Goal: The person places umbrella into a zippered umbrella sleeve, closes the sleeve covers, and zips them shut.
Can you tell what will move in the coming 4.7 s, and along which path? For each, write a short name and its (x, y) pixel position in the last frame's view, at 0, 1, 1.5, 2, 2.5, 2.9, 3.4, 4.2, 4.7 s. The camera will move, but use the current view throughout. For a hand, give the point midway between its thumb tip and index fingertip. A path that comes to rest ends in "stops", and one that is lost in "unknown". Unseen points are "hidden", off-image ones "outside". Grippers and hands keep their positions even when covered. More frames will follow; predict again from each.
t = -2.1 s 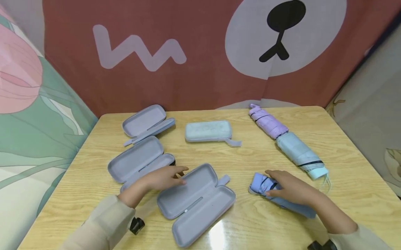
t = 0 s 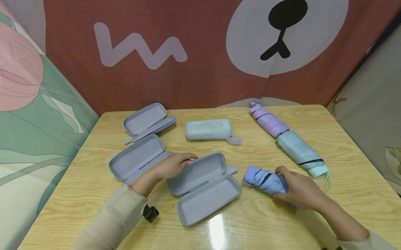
pink zippered case with gray lining: (204, 189) (210, 180) (212, 177) (214, 176) (216, 175) (218, 175) (221, 174) stops
blue folded umbrella: (274, 185) (260, 178) (250, 177) (242, 180) (239, 179) (231, 180) (225, 182) (223, 184) (223, 185)
left hand: (197, 160) (207, 152) (211, 150) (215, 148) (217, 148) (220, 148) (223, 147) stops
right hand: (277, 186) (263, 180) (254, 179) (245, 181) (242, 179) (233, 180) (228, 184) (224, 183) (224, 185)

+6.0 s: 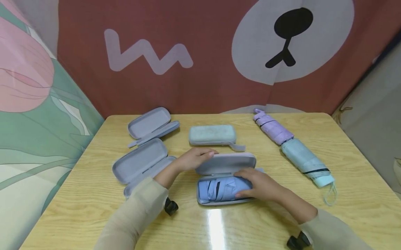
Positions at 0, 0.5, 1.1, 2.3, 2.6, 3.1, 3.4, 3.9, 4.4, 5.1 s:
pink zippered case with gray lining: (226, 178) (227, 179) (228, 181) (228, 188) stops
left hand: (218, 154) (212, 156) (211, 162) (212, 170) (216, 172) (218, 174) (219, 174) (215, 174) (213, 174) (211, 174)
right hand: (236, 186) (255, 170) (249, 160) (239, 184) (238, 187) (237, 190) (236, 191) (234, 191) (230, 190) (231, 191)

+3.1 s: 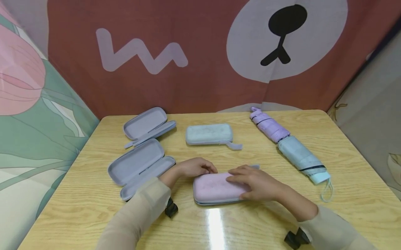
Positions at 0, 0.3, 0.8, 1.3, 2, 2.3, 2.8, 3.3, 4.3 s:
pink zippered case with gray lining: (225, 188) (225, 189) (225, 188) (225, 189) (225, 189) (226, 187) (229, 178) (229, 174) (229, 167)
left hand: (215, 173) (216, 174) (212, 173) (210, 173) (208, 173) (205, 172) (202, 167) (201, 165) (206, 170)
right hand: (234, 189) (233, 190) (231, 190) (227, 190) (228, 191) (228, 189) (232, 181) (232, 174) (231, 170)

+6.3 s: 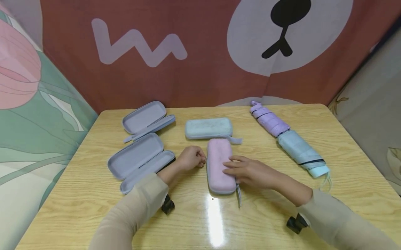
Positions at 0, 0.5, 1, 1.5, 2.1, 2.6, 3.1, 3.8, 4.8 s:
pink zippered case with gray lining: (221, 166) (219, 165) (217, 165) (215, 164) (223, 177) (229, 186) (231, 190) (234, 190) (235, 190)
left hand: (206, 160) (208, 157) (201, 166) (199, 166) (201, 169) (200, 179) (199, 192) (203, 206) (194, 181)
right hand: (231, 177) (221, 176) (218, 174) (215, 167) (227, 175) (234, 183) (236, 188) (236, 189) (252, 177)

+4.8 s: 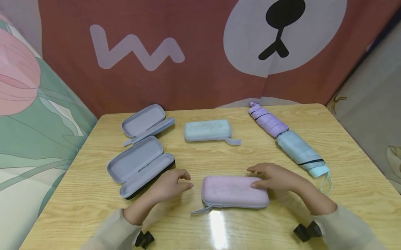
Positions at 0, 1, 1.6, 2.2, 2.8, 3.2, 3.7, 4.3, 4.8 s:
black zippered case with gray lining: (141, 167) (141, 167) (141, 167) (141, 167) (141, 167) (146, 167) (156, 165) (168, 163) (179, 160)
light teal folded umbrella: (301, 153) (301, 153) (301, 153) (302, 153) (302, 153) (301, 153) (300, 154) (292, 159) (277, 159)
left hand: (193, 183) (157, 155) (143, 152) (126, 156) (115, 161) (119, 163) (129, 155) (142, 151) (153, 147)
right hand: (251, 178) (275, 153) (287, 148) (296, 149) (298, 149) (298, 149) (298, 151) (292, 155) (276, 156)

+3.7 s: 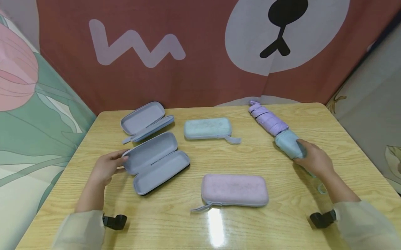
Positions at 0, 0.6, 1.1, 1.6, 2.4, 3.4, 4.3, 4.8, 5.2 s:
black zippered case with gray lining: (156, 163) (168, 161) (178, 158) (191, 156) (204, 152) (217, 150) (220, 150) stops
light teal folded umbrella: (300, 153) (292, 158) (277, 158) (261, 158) (245, 155) (226, 156) (221, 159) stops
left hand: (129, 153) (141, 149) (153, 145) (167, 141) (182, 136) (199, 132) stops
right hand: (298, 150) (291, 154) (276, 155) (260, 155) (244, 154) (227, 156) (221, 160) (233, 153) (248, 155)

